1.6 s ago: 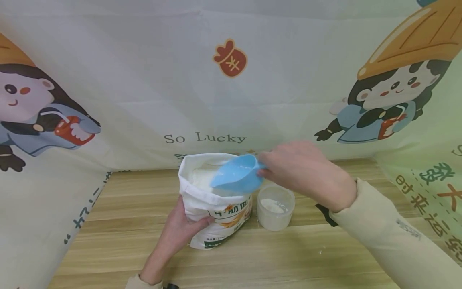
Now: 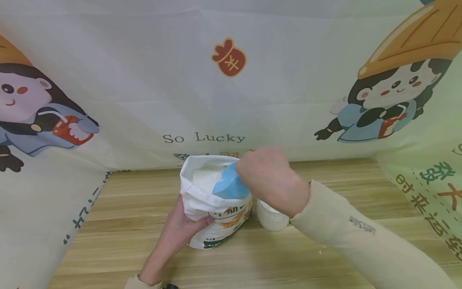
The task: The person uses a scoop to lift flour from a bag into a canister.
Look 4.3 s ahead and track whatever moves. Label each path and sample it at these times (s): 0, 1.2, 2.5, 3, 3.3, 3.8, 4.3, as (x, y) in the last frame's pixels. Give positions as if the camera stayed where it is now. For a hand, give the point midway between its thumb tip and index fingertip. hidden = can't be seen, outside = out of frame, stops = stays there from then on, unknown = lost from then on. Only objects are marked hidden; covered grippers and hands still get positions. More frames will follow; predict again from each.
blue plastic scoop: (231, 183) (226, 182) (222, 178) (220, 177) stops
right hand: (247, 173) (238, 172) (232, 177) (233, 178) stops

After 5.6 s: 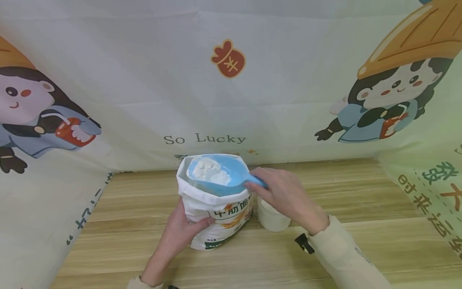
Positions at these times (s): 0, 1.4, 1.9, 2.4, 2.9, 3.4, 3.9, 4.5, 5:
blue plastic scoop: (223, 174) (240, 167) (257, 164) (278, 169) (296, 181) (307, 190) (308, 198) stops
right hand: (240, 179) (258, 174) (274, 174) (292, 179) (308, 190) (318, 195) stops

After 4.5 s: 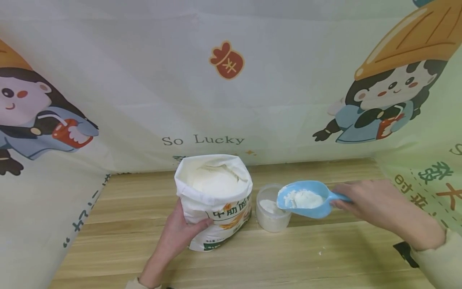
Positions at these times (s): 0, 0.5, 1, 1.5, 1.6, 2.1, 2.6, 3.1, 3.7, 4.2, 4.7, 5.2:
blue plastic scoop: (308, 199) (306, 197) (304, 195) (301, 194) (300, 194) (297, 193) (297, 191) (296, 188) (294, 184) (297, 190) (304, 189) (306, 180)
right hand: (320, 199) (319, 196) (315, 192) (307, 189) (305, 190) (306, 189) (310, 182) (311, 180) (313, 177) (308, 188) (318, 191) (320, 187)

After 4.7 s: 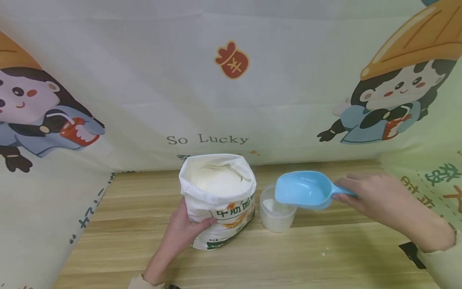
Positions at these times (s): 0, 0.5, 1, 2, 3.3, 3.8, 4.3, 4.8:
blue plastic scoop: (308, 189) (310, 181) (312, 174) (284, 169) (254, 180) (248, 180) (244, 181) (240, 180)
white printed flour bag: (218, 201) (221, 200) (226, 199) (234, 199) stops
left hand: (204, 202) (207, 200) (212, 200) (217, 198) stops
right hand: (322, 192) (324, 187) (326, 180) (301, 173) (264, 174) (264, 173) (256, 175) (248, 178)

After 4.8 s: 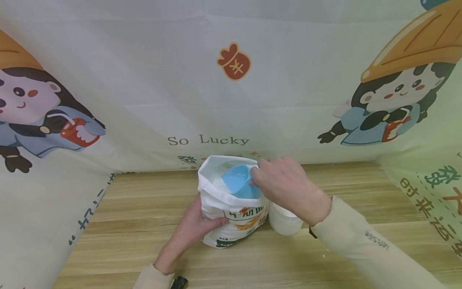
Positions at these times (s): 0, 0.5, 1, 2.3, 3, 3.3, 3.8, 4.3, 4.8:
blue plastic scoop: (241, 181) (238, 180) (238, 180) (237, 178) (239, 177) (242, 176) (251, 172) (264, 168) (282, 169)
right hand: (249, 180) (246, 180) (248, 180) (250, 179) (256, 178) (261, 178) (270, 175) (281, 172) (298, 174)

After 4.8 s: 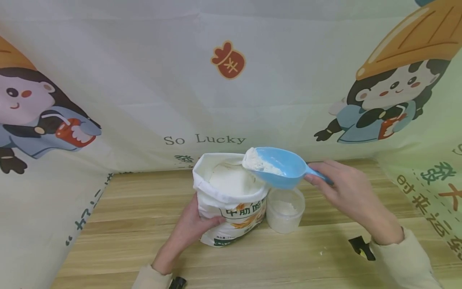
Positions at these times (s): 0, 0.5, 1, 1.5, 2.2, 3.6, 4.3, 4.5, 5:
blue plastic scoop: (279, 167) (300, 175) (315, 187) (320, 197) (318, 198) (312, 195) (306, 195) stops
right hand: (294, 172) (312, 180) (326, 189) (330, 196) (327, 194) (317, 192) (312, 190) (313, 186) (318, 184)

